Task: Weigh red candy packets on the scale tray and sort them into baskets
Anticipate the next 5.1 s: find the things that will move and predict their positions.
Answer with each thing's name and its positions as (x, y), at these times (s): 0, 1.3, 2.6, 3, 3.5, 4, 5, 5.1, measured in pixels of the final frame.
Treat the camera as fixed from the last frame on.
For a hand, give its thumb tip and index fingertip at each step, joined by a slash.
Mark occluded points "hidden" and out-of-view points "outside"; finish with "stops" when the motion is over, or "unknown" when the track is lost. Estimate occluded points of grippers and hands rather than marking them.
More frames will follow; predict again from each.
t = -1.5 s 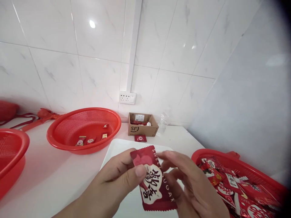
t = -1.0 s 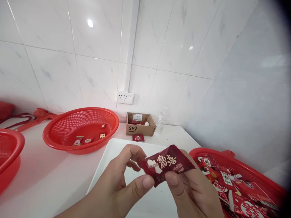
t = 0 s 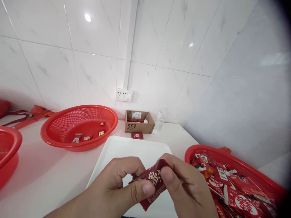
dark red candy packet with cream label: (152, 183) (152, 170) (148, 177) (148, 178) (149, 174) (151, 169) stops
left hand: (154, 180)/(142, 197) (147, 172)/(150, 174) (152, 184)/(156, 178) (147, 181)/(151, 180) (149, 179)/(147, 173) (147, 171)/(149, 171) stops
right hand: (161, 167)/(158, 185) (158, 171)/(155, 168) (158, 182)/(156, 182) (155, 181)/(154, 179) (152, 182)/(153, 172) (161, 169)/(160, 174) (155, 165)/(155, 167) (157, 164)/(157, 168)

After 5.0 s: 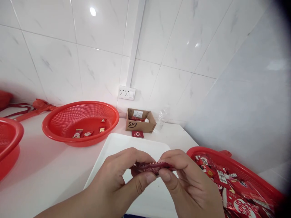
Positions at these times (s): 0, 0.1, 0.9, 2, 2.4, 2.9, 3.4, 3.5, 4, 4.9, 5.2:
dark red candy packet with cream label: (154, 167) (155, 167) (160, 180) (152, 178) (155, 179) (155, 175) (152, 171) (153, 171) (156, 168) (158, 181) (159, 186)
left hand: (152, 171)/(155, 169) (152, 172)/(154, 170) (151, 178)/(158, 179) (154, 183)/(159, 180) (153, 181)/(158, 184) (151, 181)/(152, 173) (151, 181)/(148, 162) (145, 176)/(144, 149) (144, 166)/(138, 138) (159, 186)/(150, 185) (166, 201)/(153, 199)
right hand: (160, 164)/(159, 167) (162, 164)/(161, 168) (156, 181)/(159, 181) (159, 183)/(158, 178) (158, 185)/(157, 180) (168, 180)/(166, 177) (161, 180)/(161, 183) (162, 182)/(162, 187) (164, 193)/(168, 164) (161, 191)/(164, 196) (160, 193)/(170, 206)

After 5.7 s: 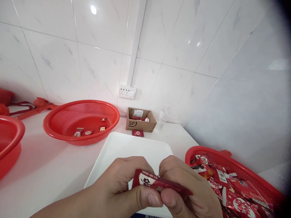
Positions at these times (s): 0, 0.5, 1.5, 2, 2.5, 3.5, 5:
dark red candy packet with cream label: (161, 184) (158, 188) (158, 171) (157, 176) (156, 174) (155, 169) (150, 166)
left hand: (166, 195)/(150, 198) (154, 170)/(143, 193) (153, 174)/(162, 167) (152, 177)/(166, 173) (153, 177)/(164, 175) (155, 180)/(158, 164) (151, 163)/(154, 174)
right hand: (162, 194)/(171, 205) (161, 195)/(162, 195) (162, 175)/(159, 163) (160, 180)/(162, 178) (161, 177)/(163, 173) (170, 171)/(171, 174) (159, 179)/(153, 192)

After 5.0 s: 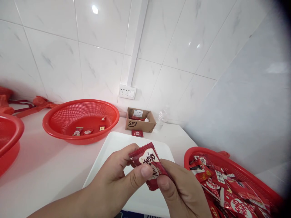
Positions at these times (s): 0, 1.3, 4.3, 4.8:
dark red candy packet with cream label: (149, 165) (150, 172) (137, 157) (137, 157)
left hand: (151, 162)/(153, 173) (150, 159)/(146, 176) unknown
right hand: (158, 177)/(152, 190) (150, 173)/(148, 182) outside/(195, 201) outside/(192, 199)

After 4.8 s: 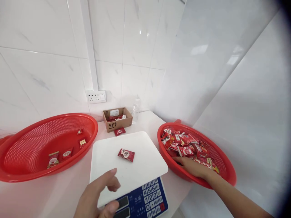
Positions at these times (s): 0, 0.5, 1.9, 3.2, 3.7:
small dark red and black candy packet: hidden hidden (134, 158) (126, 169) (125, 172)
right hand: (177, 165)/(167, 161) (177, 160)/(172, 161) (160, 158)/(156, 147) (175, 160)/(169, 158) (176, 156)/(168, 149)

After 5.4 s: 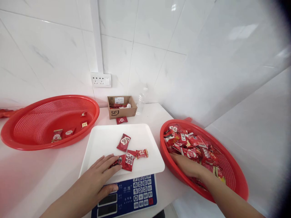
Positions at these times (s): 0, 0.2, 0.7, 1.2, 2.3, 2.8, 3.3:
small red candy with gold ends: (142, 154) (142, 154) (142, 154) (142, 154) (142, 154) (152, 149) (152, 149)
red candy packet with white characters: (129, 160) (129, 160) (129, 160) (129, 160) (129, 160) (137, 157) (131, 153)
bright orange-red candy packet: hidden hidden hidden (172, 145) (143, 133) (139, 136) (134, 140)
left hand: (113, 183)/(123, 166) (114, 182)/(123, 165) (115, 181)/(125, 165) (117, 180)/(125, 164) (147, 168)/(145, 141) (148, 149)/(148, 139) (138, 164)/(139, 142)
right hand: (169, 161)/(160, 156) (170, 162)/(160, 155) (170, 153)/(164, 148) (169, 146)/(165, 138) (164, 182)/(161, 172) unknown

